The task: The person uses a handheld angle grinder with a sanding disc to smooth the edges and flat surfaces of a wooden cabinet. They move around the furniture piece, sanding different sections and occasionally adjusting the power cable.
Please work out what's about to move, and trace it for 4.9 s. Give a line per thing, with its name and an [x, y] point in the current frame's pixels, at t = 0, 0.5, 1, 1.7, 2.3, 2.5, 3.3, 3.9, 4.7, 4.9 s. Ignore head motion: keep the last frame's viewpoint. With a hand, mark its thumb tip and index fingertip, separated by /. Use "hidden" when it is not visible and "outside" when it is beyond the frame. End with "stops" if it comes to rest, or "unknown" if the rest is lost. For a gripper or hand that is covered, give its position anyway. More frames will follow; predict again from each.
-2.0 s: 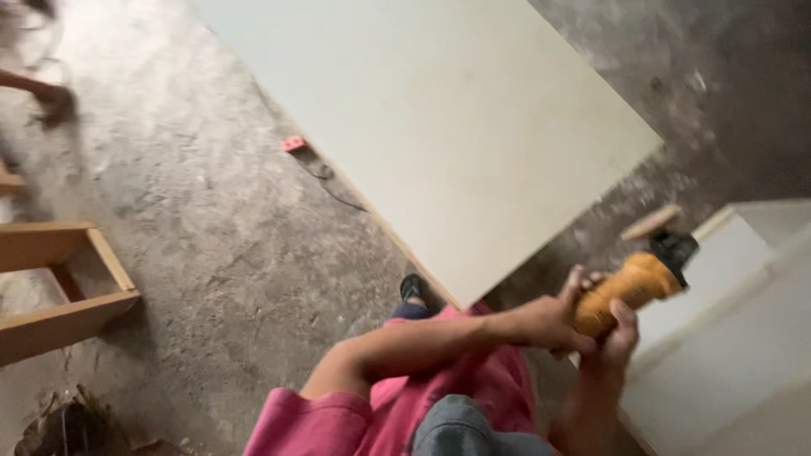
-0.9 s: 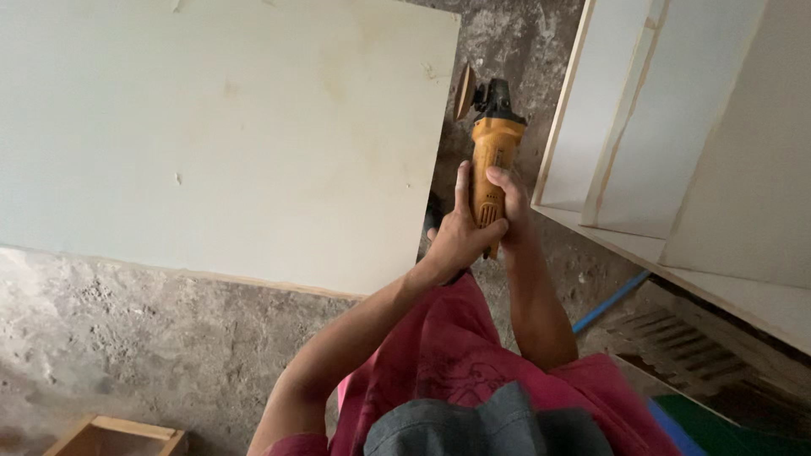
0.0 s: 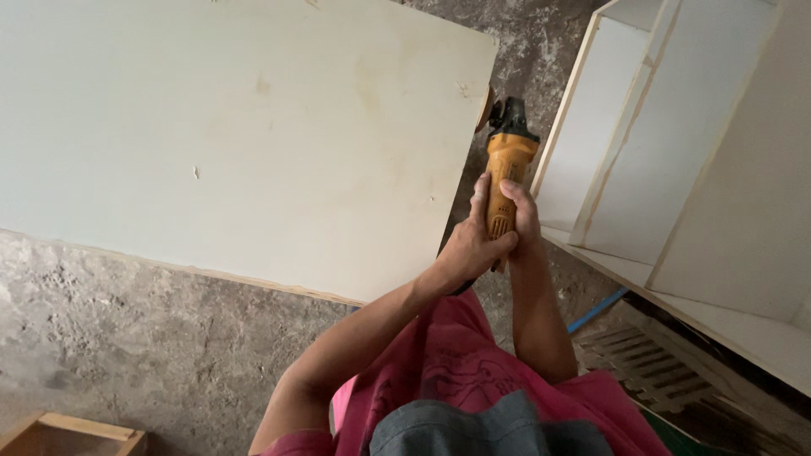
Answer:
yellow angle grinder with sanding disc: [508, 167] [516, 153] [508, 174] [520, 153] [511, 162] [506, 177] [494, 275] [516, 304] [517, 168] [518, 149]
left hand: [513, 238]/[475, 172] [521, 225]/[483, 161] [511, 246]/[474, 185] [528, 227]/[488, 157] [517, 234]/[479, 170] [510, 251]/[472, 187] [491, 348]/[461, 275] [496, 381]/[479, 300] [519, 240]/[484, 169] [522, 222]/[484, 152]
right hand: [506, 184]/[488, 173] [514, 169]/[493, 168] [504, 191]/[484, 188] [522, 170]/[502, 161] [510, 181]/[493, 168] [507, 195]/[488, 185] [492, 290]/[479, 268] [511, 313]/[498, 293] [517, 181]/[501, 170] [519, 164]/[500, 155]

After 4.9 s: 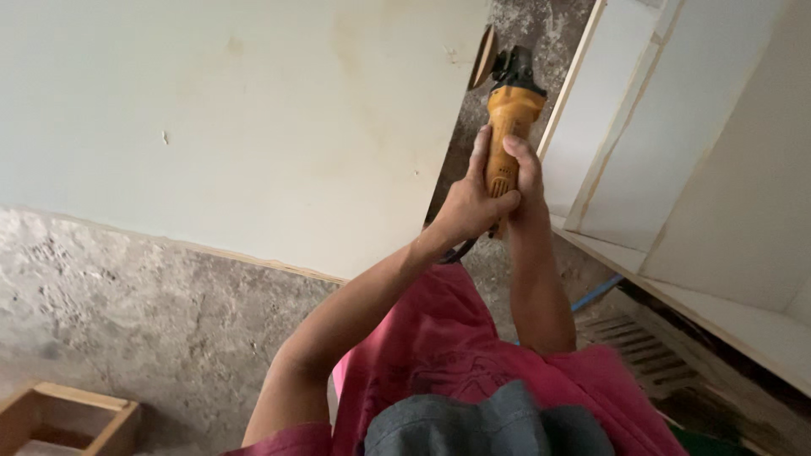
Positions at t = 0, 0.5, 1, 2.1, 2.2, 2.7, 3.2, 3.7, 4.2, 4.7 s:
yellow angle grinder with sanding disc: [512, 122] [506, 137] [493, 171] [456, 275] [467, 266] [507, 157] [498, 136] [481, 190] [506, 125] [498, 130]
left hand: [513, 198]/[477, 124] [512, 210]/[475, 137] [494, 246]/[460, 173] [459, 341]/[424, 276] [465, 335]/[434, 267] [506, 228]/[474, 158] [497, 212]/[462, 148] [479, 258]/[448, 191] [505, 198]/[471, 128] [503, 206]/[467, 137]
right hand: [513, 138]/[494, 128] [507, 149]/[486, 143] [493, 184]/[474, 177] [458, 279]/[448, 261] [464, 274]/[453, 256] [507, 167]/[494, 153] [497, 152]/[483, 144] [480, 199]/[467, 188] [507, 142]/[485, 134] [502, 147]/[482, 141]

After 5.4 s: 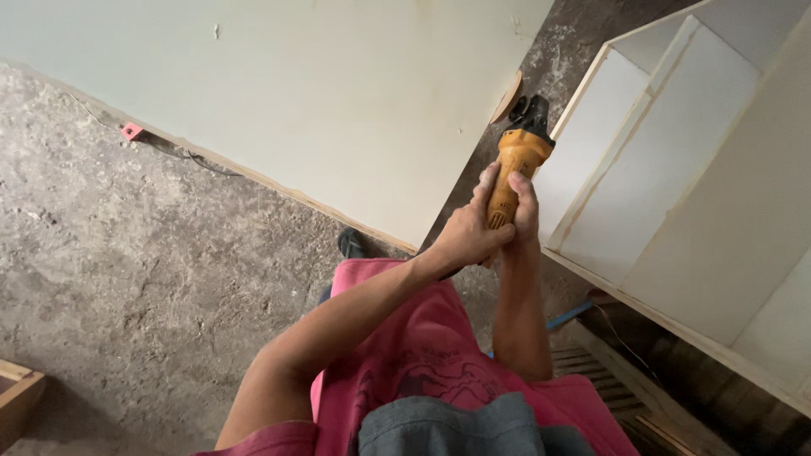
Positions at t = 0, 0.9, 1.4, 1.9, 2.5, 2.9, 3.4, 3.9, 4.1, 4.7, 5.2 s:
yellow angle grinder with sanding disc: [518, 162] [560, 87] [549, 106] [531, 139] [505, 184] [517, 176] [541, 119] [526, 144] [517, 162] [492, 206] [466, 243]
left hand: [507, 231]/[487, 161] [552, 157]/[525, 88] [542, 177]/[516, 111] [521, 211]/[498, 139] [498, 251]/[474, 177] [512, 242]/[487, 170] [537, 187]/[511, 116] [518, 216]/[496, 147] [506, 232]/[486, 165] [481, 273]/[461, 202] [455, 308]/[435, 242]
right hand: [516, 175]/[495, 167] [560, 103]/[537, 95] [549, 121]/[527, 112] [529, 155]/[508, 145] [503, 195]/[484, 186] [516, 192]/[497, 178] [543, 133]/[521, 124] [528, 159]/[504, 155] [519, 174]/[496, 163] [491, 216]/[472, 204] [463, 252]/[446, 242]

